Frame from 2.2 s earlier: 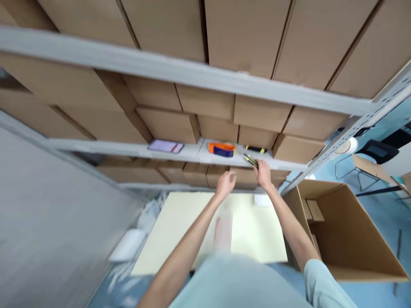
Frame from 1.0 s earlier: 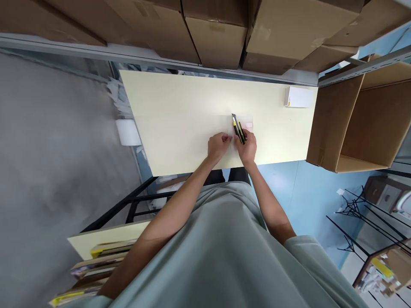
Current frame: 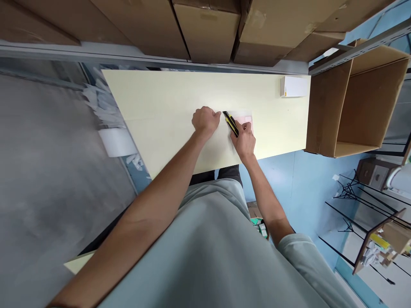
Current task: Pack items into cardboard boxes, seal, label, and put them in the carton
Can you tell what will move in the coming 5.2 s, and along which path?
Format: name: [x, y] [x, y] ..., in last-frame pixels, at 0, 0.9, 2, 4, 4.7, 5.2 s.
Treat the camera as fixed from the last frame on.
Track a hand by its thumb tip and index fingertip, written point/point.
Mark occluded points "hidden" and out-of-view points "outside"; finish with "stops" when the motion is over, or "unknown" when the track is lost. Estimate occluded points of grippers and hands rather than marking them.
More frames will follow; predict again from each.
yellow and black utility knife: [231, 124] [238, 144] [264, 147] outside stops
pink phone case in translucent wrap: [243, 126] [242, 128] [242, 128] hidden [268, 128] [288, 126]
left hand: [219, 114]/[215, 118] [219, 114]/[216, 119] [230, 109]/[232, 112] unknown
right hand: [235, 132]/[235, 121] [243, 151]/[240, 141] [268, 154]/[265, 144] unknown

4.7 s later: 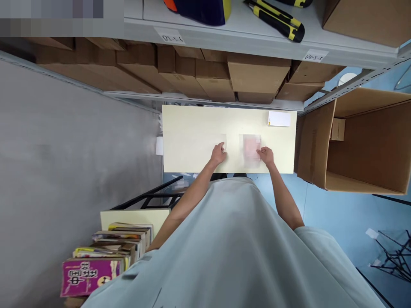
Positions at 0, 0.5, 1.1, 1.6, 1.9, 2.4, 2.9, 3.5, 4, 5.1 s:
pink phone case in translucent wrap: [251, 149] [244, 145] [212, 139] [197, 139] [192, 141] [193, 144] [188, 136] [189, 131] [197, 144] [167, 154]
left hand: [226, 154]/[224, 144] [235, 146]/[235, 147] [200, 139]/[200, 142] [186, 138]/[193, 139] [179, 141]/[188, 142] [188, 145]/[190, 145] [187, 140]/[186, 139] [190, 147]/[191, 146] [179, 143]/[190, 143] [158, 156]/[163, 153]
right hand: [256, 149]/[259, 152] [250, 148]/[257, 150] [216, 142]/[228, 141] [194, 144]/[210, 138] [196, 143]/[210, 137] [184, 136]/[197, 136] [188, 133]/[201, 129] [184, 137]/[200, 138] [206, 141]/[215, 140] [174, 155]/[173, 158]

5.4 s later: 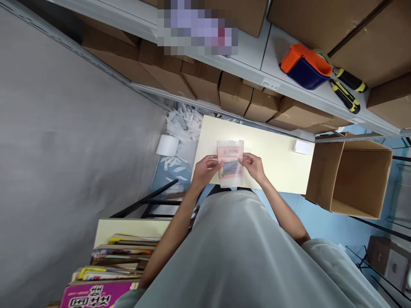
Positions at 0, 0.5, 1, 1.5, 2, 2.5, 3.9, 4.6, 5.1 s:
pink phone case in translucent wrap: [230, 163] [214, 138] stops
small cardboard box with white label: hidden hidden hidden hidden outside outside outside [121, 289] [241, 173]
left hand: [223, 163]/[218, 159] [205, 138]/[205, 136] [203, 145]/[204, 141] [185, 183]/[186, 178] outside/[167, 306] outside outside outside [214, 211]/[206, 197]
right hand: [238, 159]/[239, 156] [222, 137]/[220, 136] [223, 139]/[222, 138] [213, 170]/[214, 166] [192, 267]/[193, 250] outside outside [207, 283]/[209, 244] [287, 186]/[285, 178]

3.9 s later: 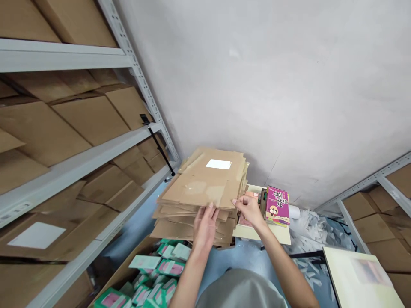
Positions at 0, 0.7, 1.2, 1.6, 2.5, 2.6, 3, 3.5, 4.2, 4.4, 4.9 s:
small cardboard box with white label: [207, 178] [324, 219] outside outside outside outside outside outside outside outside outside
left hand: [212, 204]/[210, 205] [319, 219]/[309, 216] [394, 280]/[377, 267] [410, 301]/[407, 301] outside outside outside outside outside outside outside
right hand: [231, 200]/[237, 208] [406, 285]/[397, 281] outside outside outside outside outside outside outside outside outside

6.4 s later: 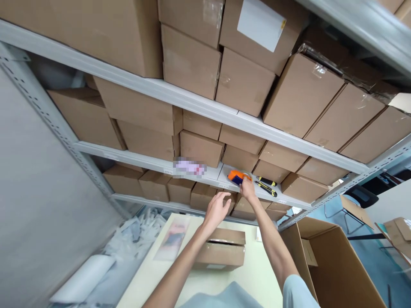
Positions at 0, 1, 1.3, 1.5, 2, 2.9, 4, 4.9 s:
orange and blue tape dispenser: [238, 178] [222, 251] [218, 262] [219, 263] [216, 279] [227, 291] [237, 245] [229, 241]
left hand: [228, 200]/[230, 196] [207, 266]/[209, 258] [202, 249]/[206, 235] [208, 253]/[213, 247] [206, 262]/[206, 270] [201, 304]/[210, 302] [197, 244]/[195, 247] [201, 245]/[196, 243]
right hand: [242, 186]/[243, 179] [215, 264]/[213, 261] [213, 283]/[216, 273] [218, 285]/[219, 279] [212, 302]/[216, 287] outside [231, 248]/[247, 251] [219, 244]/[235, 244]

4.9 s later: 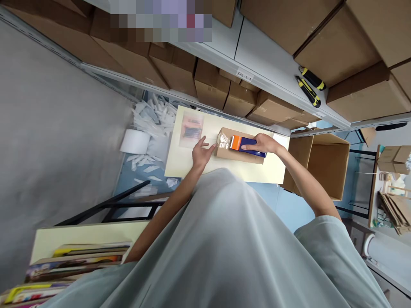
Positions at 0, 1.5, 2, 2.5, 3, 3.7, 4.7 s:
orange and blue tape dispenser: [248, 145] [279, 156] [271, 160] [282, 128] [272, 58] [275, 64] [275, 64]
right hand: [238, 148]/[255, 150] [277, 160]/[284, 163] [269, 160]/[271, 159] [286, 138]/[287, 132] [282, 71]/[282, 66] [263, 143]/[271, 135] [255, 148]/[269, 145]

